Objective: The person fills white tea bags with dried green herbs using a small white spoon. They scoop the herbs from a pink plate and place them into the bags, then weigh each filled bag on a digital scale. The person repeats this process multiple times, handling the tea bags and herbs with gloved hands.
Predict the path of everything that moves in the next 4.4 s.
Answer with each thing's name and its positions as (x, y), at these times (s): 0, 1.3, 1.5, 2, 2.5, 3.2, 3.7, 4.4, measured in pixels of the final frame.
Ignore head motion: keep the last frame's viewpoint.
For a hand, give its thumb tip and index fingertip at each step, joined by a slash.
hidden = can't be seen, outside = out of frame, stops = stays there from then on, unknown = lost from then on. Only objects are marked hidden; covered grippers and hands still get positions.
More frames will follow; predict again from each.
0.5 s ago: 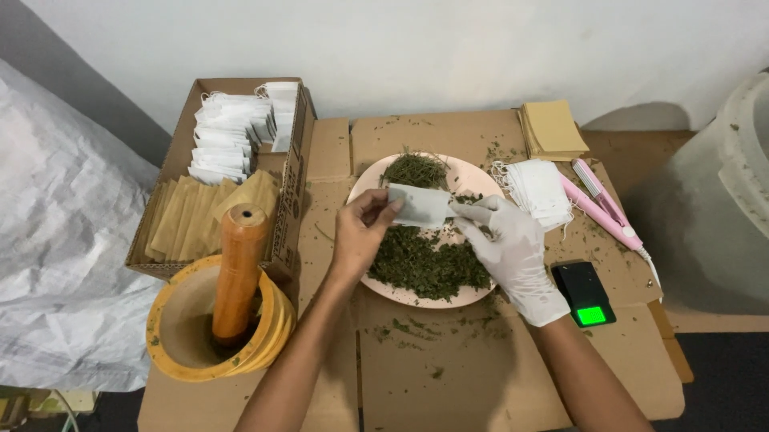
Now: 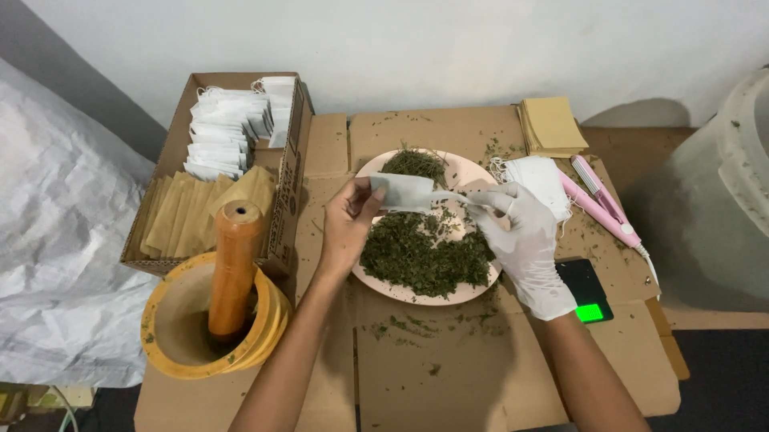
white tea bag: (404, 193) (408, 198) (391, 184) (394, 167) (430, 210) (609, 271) (601, 277) (600, 276)
small white plastic spoon: (455, 197) (456, 204) (459, 191) (441, 222) (444, 223) stops
left hand: (381, 189)/(386, 185) (386, 193)/(388, 188) (369, 187)/(373, 180) (399, 199)/(399, 192) (433, 198)/(435, 199) (609, 254)/(589, 267) (601, 250)/(602, 255) (598, 245)/(594, 253)
right hand: (466, 206)/(467, 200) (460, 213)/(460, 205) (469, 205)/(472, 193) (446, 213)/(444, 192) (449, 220)/(456, 206) (626, 274)/(644, 261) (640, 280)/(654, 268) (645, 281)/(647, 271)

